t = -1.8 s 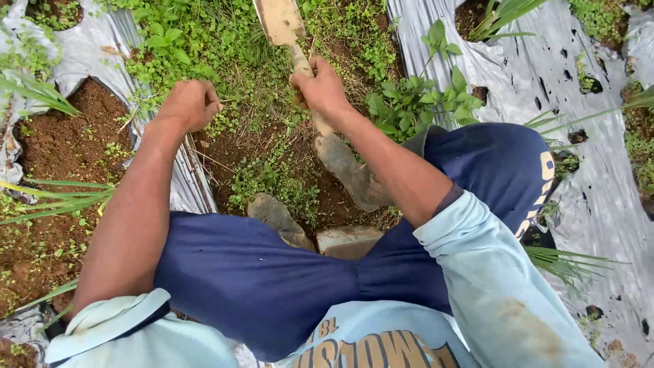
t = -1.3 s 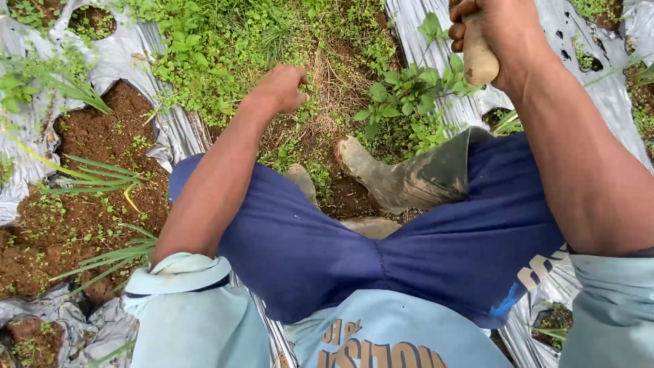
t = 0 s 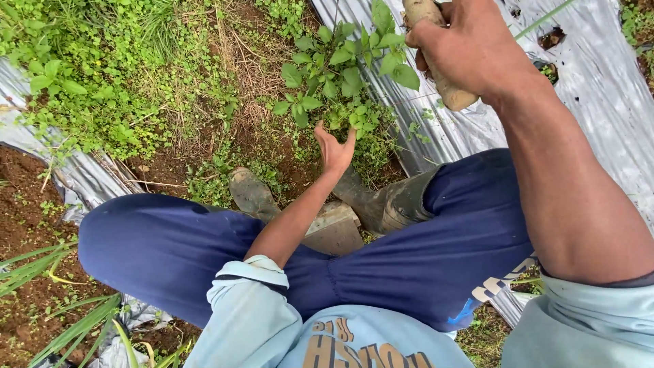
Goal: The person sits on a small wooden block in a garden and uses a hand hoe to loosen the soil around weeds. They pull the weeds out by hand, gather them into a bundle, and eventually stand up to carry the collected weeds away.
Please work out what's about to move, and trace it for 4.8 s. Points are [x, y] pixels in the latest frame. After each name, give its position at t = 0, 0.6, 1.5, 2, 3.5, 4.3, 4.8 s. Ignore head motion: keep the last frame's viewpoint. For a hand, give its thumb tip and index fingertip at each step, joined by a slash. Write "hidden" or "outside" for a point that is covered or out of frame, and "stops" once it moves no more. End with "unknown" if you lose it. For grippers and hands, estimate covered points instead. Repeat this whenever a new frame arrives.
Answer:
hand hoe with wooden handle: [424, 20] [421, 18] [391, 19] [392, 23] [388, 22] [372, 97] [366, 104]
bunch of leafy green weeds: [337, 72] [338, 74] [331, 71] [332, 68] [336, 69] [332, 62] [331, 49]
left hand: [355, 129]/[325, 124] [351, 122]/[339, 112] [345, 112]/[319, 116] [360, 92]/[312, 98] [374, 117]/[368, 96] [335, 101]/[322, 98] [299, 103]/[304, 102]
right hand: [412, 33]/[412, 18] [408, 35]/[411, 21] [404, 67]/[413, 36] [407, 70]/[416, 39] [407, 64]/[415, 34] [393, 167]/[399, 136] [381, 166]/[386, 146]

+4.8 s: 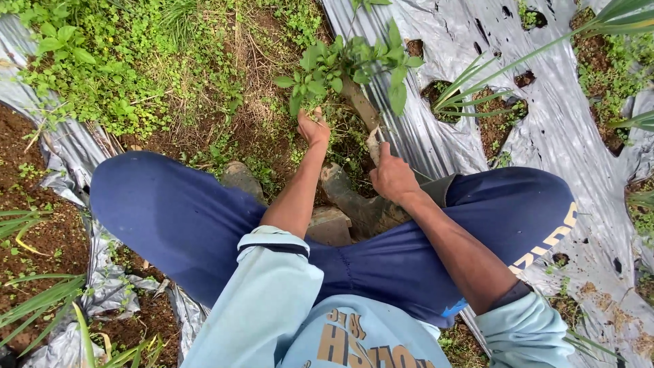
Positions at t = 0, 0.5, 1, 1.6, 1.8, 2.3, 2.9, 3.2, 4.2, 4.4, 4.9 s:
hand hoe with wooden handle: [368, 114] [389, 74] [412, 62] [370, 83] [354, 91] [357, 76] [349, 29] [334, 53] [325, 37] [327, 69] [307, 109]
bunch of leafy green weeds: [337, 66] [347, 68] [349, 40] [303, 88] [293, 91] [268, 107] [251, 103] [244, 115] [250, 114] [248, 115] [243, 113]
left hand: [301, 110]/[304, 112] [305, 117]/[294, 98] [345, 75]/[363, 52] [310, 115]/[313, 99] [306, 117]/[309, 106] [279, 138]/[279, 129] [281, 127]/[270, 112] [275, 142]/[262, 128] [278, 142]/[266, 132] [276, 144]/[264, 134] [270, 135]/[257, 128]
right hand: [376, 172]/[381, 155] [381, 152]/[391, 135] [394, 140]/[402, 139] [360, 141]/[368, 130] [352, 152]/[361, 139] [356, 145]/[361, 133] [345, 99]/[351, 88] [334, 117]/[342, 108] [326, 93]/[332, 84] [324, 123]/[332, 116] [315, 157]/[322, 150]

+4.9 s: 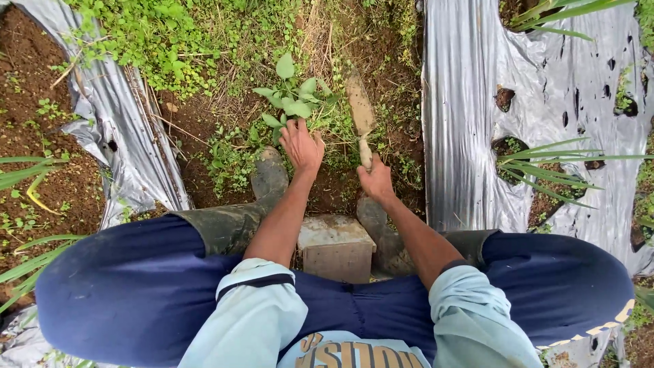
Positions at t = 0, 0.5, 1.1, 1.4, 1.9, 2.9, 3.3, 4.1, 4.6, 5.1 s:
hand hoe with wooden handle: [362, 117] [357, 141] [340, 150] [347, 156] [395, 143] [344, 124] [356, 107] [299, 100] [359, 101] [319, 101]
bunch of leafy green weeds: [293, 99] [281, 89] [266, 80] [265, 83] [280, 94] [240, 40] [235, 53] [234, 56] [228, 62] [215, 45]
left hand: [315, 132]/[304, 120] [298, 118]/[287, 109] [284, 113]/[272, 107] [284, 115]/[270, 108] [336, 133]/[377, 118] [236, 102]/[238, 74] [257, 121]/[242, 104] [271, 114]/[264, 100] [262, 107]/[270, 90] [223, 96]/[204, 74]
right hand: [357, 170]/[363, 163] [333, 192]/[350, 184] [316, 193]/[321, 190] [311, 199]/[328, 197] [356, 196]/[367, 186] [320, 170]/[325, 167] [329, 159]/[336, 156] [294, 157]/[300, 149] [324, 161]/[343, 153] [300, 156]/[304, 152]

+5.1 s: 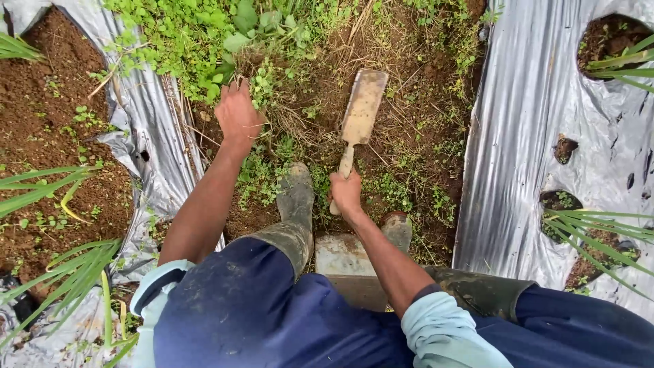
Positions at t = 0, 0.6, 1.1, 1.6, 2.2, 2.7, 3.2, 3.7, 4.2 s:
hand hoe with wooden handle: [360, 122] [320, 100] [338, 61] [338, 63] [296, 67] [378, 9] [322, 36] [375, 15] [360, 33]
bunch of leafy green weeds: [261, 56] [259, 67] [260, 73] [265, 76] [273, 75] [276, 59] [260, 75] [262, 128] [274, 130]
left hand: [263, 110]/[246, 86] [263, 122]/[245, 109] [269, 132]/[249, 116] [273, 134]/[252, 116] [317, 119]/[321, 67] [283, 86]/[258, 76] [271, 108]/[248, 102] [289, 154]/[264, 151] [289, 171]/[272, 163]
right hand: [333, 177]/[337, 172] [326, 158]/[337, 142] [337, 117]/[340, 107] [346, 113]/[352, 100] [328, 153]/[329, 141] [351, 73]/[357, 63] [330, 93]/[333, 80] [342, 76]/[349, 65] [341, 99]/[340, 93]

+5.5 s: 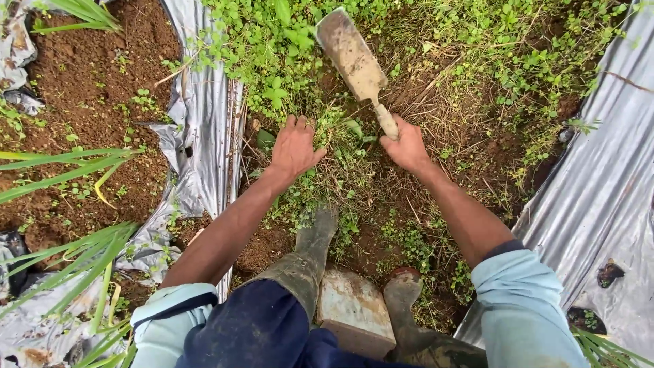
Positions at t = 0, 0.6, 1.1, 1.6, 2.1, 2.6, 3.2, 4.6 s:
hand hoe with wooden handle: [361, 72] [343, 126] [417, 153] outside stops
bunch of leafy green weeds: [325, 143] [330, 161] [339, 173] [345, 168] [404, 164] [473, 310] [463, 261] [444, 176]
left hand: [322, 149]/[306, 135] [337, 175]/[323, 157] [335, 195]/[327, 166] [343, 185]/[322, 161] [380, 178]/[357, 132] [448, 308]/[393, 189] [427, 339]/[351, 200] [413, 277]/[359, 168]
right hand: [381, 145]/[382, 129] [389, 169]/[383, 157] [421, 196]/[427, 179] [343, 198]/[367, 170] [411, 210]/[439, 189] outside/[590, 367] [444, 352]/[482, 256] [469, 226]/[511, 168]

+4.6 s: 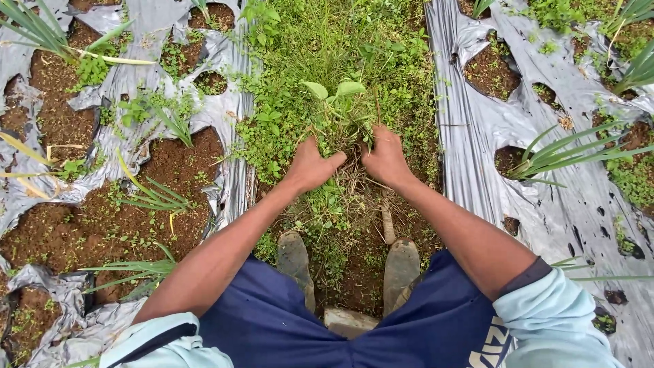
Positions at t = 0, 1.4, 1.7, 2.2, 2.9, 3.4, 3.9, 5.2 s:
bunch of leafy green weeds: [342, 128] [347, 125] [342, 130] [341, 132] [345, 140] [331, 139] [337, 138] [345, 144]
left hand: [341, 161]/[314, 141] [335, 148]/[306, 141] [329, 157]/[294, 144] [344, 159]/[311, 145] [354, 162]/[323, 148] [329, 159]/[301, 146] [340, 153]/[309, 138] [345, 167]/[320, 160]
right hand: [364, 151]/[371, 129] [384, 136]/[390, 115] [379, 132]/[392, 118] [350, 164]/[365, 152] [372, 126]/[377, 127] [340, 168]/[359, 159] [353, 169]/[354, 164] [363, 154]/[381, 143]

